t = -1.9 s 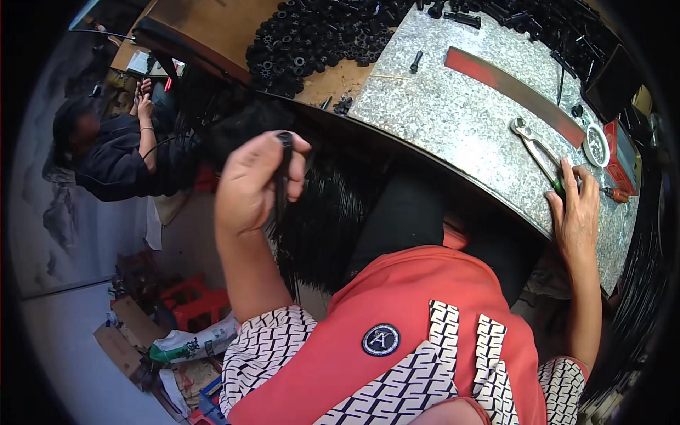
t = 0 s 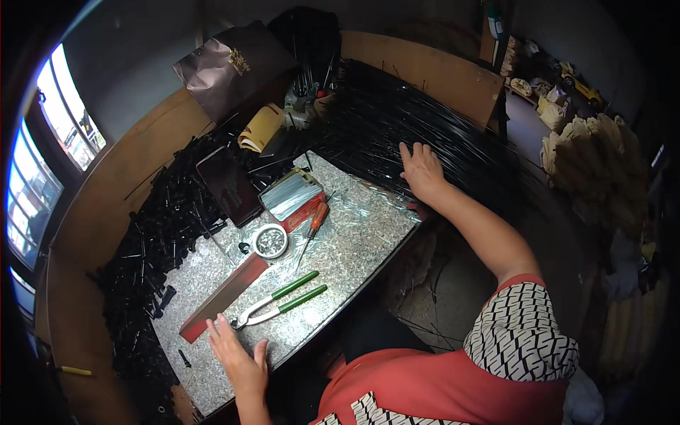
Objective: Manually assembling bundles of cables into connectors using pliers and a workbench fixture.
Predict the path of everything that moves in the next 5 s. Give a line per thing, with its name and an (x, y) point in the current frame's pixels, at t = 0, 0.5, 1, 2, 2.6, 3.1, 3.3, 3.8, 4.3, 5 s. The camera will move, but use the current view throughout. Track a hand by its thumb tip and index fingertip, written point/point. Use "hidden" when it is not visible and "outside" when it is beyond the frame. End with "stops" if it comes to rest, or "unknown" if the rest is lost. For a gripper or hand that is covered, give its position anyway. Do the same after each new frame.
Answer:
bundle of black metal ribs: hidden hidden (419, 147) (403, 125) (397, 109) (406, 102) (383, 83) (333, 63) (209, 206) (185, 272)
right hand: (405, 172)/(406, 144) (412, 165)/(412, 157) (414, 157)/(416, 153) (395, 132)/(407, 128) (395, 117)/(398, 108) (409, 111)/(413, 104) (391, 94)/(399, 96) (343, 72)/(355, 85) (245, 209)/(266, 214) (209, 265)/(236, 262)

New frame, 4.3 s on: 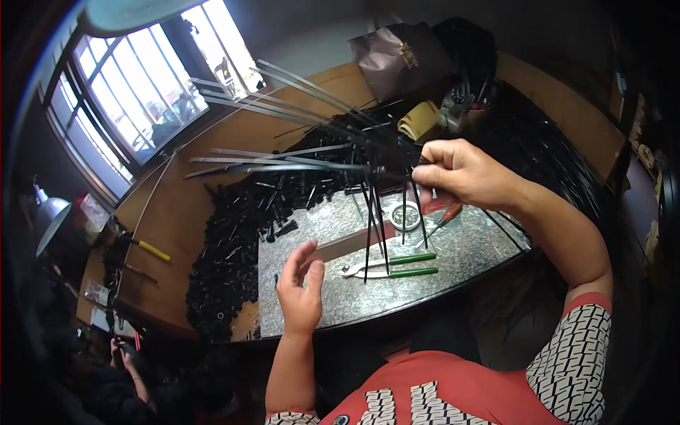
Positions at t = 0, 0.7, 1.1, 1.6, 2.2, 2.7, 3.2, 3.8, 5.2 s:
bundle of black metal ribs: (388, 159) (345, 200) (331, 212) (318, 226) (314, 235) (302, 270) (277, 274) (301, 241) (361, 287)
green-handled pliers: (389, 267) (389, 267) (389, 267) (389, 267) (389, 267) (389, 267) (387, 268) (420, 251) (420, 251)
left hand: (321, 263)/(310, 243) (225, 272)/(226, 250) (222, 288)/(226, 280) (229, 283)/(235, 281) (296, 286)/(235, 261) (289, 249)/(278, 237) (287, 255)/(284, 248) (309, 219)/(307, 211) (381, 334)/(376, 286)
right hand: (416, 171)/(429, 181) (366, 204)/(389, 210) (356, 219)/(379, 222) (341, 230)/(354, 238) (333, 249)/(337, 241) (343, 298)/(335, 285) (393, 277)/(390, 261) (375, 319)/(364, 313) (410, 348)/(410, 336)

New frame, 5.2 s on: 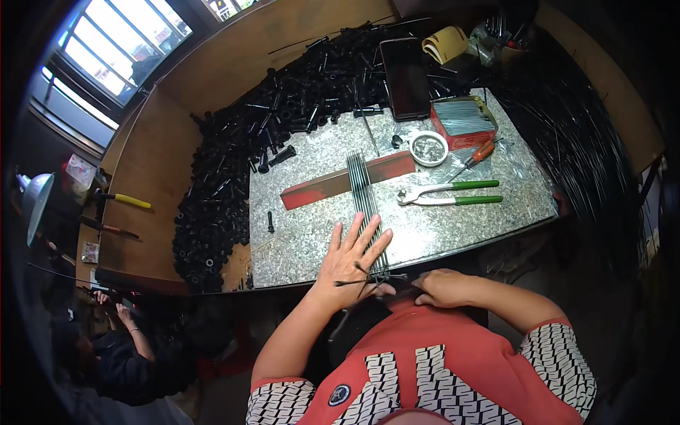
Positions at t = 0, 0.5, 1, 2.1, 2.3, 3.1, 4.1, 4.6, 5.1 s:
bundle of black metal ribs: (369, 228) (370, 229) (370, 227) (365, 230) (370, 228) (372, 222) (355, 170) (357, 164) (369, 227)
left hand: (390, 288)/(389, 231) (393, 283)/(383, 230) (393, 279)/(381, 226) (388, 278)/(374, 223) (391, 278)/(378, 223) (388, 274)/(381, 219) (391, 245)/(377, 203) (396, 267)/(384, 223) (388, 273)/(380, 223)
right hand: (419, 303)/(418, 287) (461, 202)/(453, 186) (476, 118)/(474, 121) (424, 126)/(416, 120) (386, 156)/(383, 151) (149, 231)/(149, 224) outside (142, 421)/(98, 389) (399, 149)/(391, 142)

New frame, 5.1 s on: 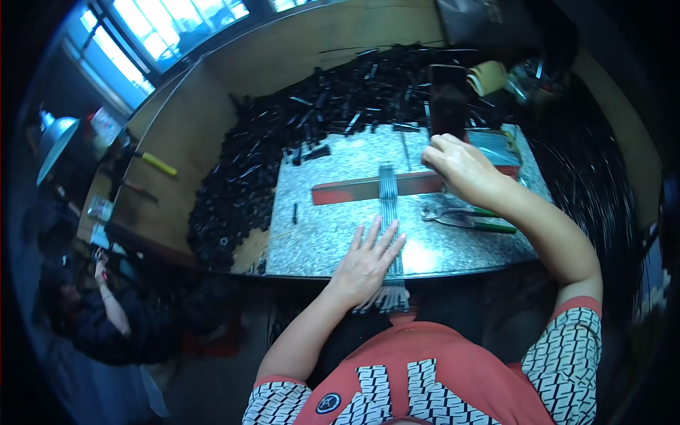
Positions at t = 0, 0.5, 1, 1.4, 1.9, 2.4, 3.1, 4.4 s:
right hand: (436, 167)/(430, 159) (423, 175)/(419, 167) (419, 174)/(416, 168) (414, 170)/(407, 165) (405, 170)/(393, 163) (406, 171)/(399, 165) (509, 154)/(508, 153) (416, 168)/(409, 160)

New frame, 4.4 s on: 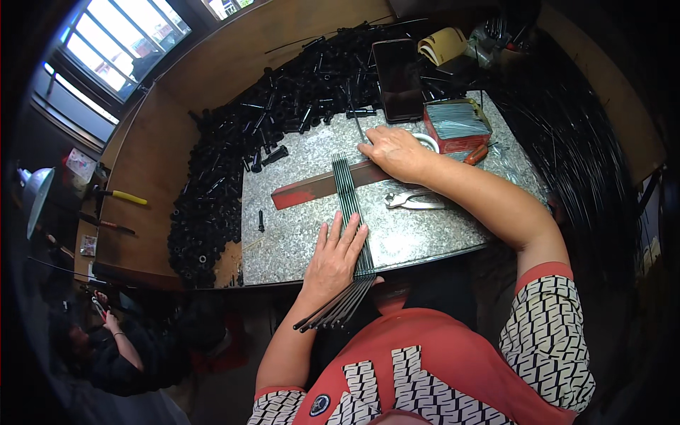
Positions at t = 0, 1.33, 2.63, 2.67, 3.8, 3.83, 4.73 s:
right hand: (373, 154)/(365, 147) (369, 154)/(368, 151) (365, 154)/(355, 148) (365, 154)/(355, 148) (369, 157)/(351, 150) (369, 156)/(349, 150) (473, 128)/(474, 128)

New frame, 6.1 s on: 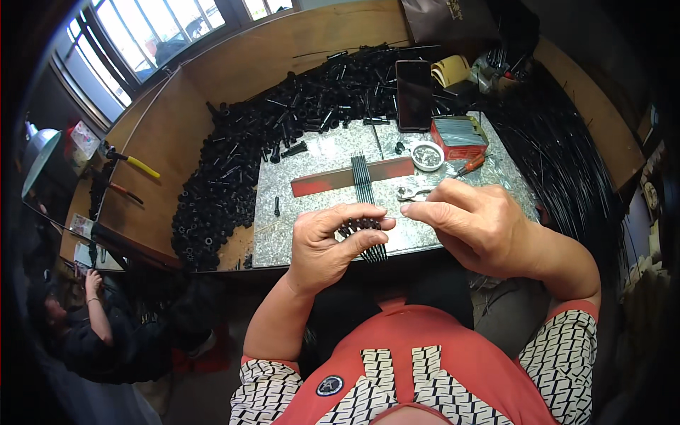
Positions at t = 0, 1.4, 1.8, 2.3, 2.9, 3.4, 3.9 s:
bundle of black metal ribs: (369, 218) (375, 216) (372, 213) (367, 209) (368, 217) (399, 193) (328, 195)
thin silver wire: (397, 216) (393, 218) (391, 219) (390, 224) (361, 245) (393, 230) (390, 269)
left hand: (378, 232)/(381, 209) (391, 231)/(391, 213) (392, 232)/(391, 215) (401, 245)/(398, 219) (405, 272)/(403, 233) (399, 245)/(395, 199) (346, 172)/(346, 180)
right hand: (443, 221)/(412, 207) (444, 223)/(415, 205) (439, 220)/(412, 202) (445, 217)/(423, 201) (397, 249)/(381, 220) (416, 82)/(403, 82) (419, 97)/(406, 78)

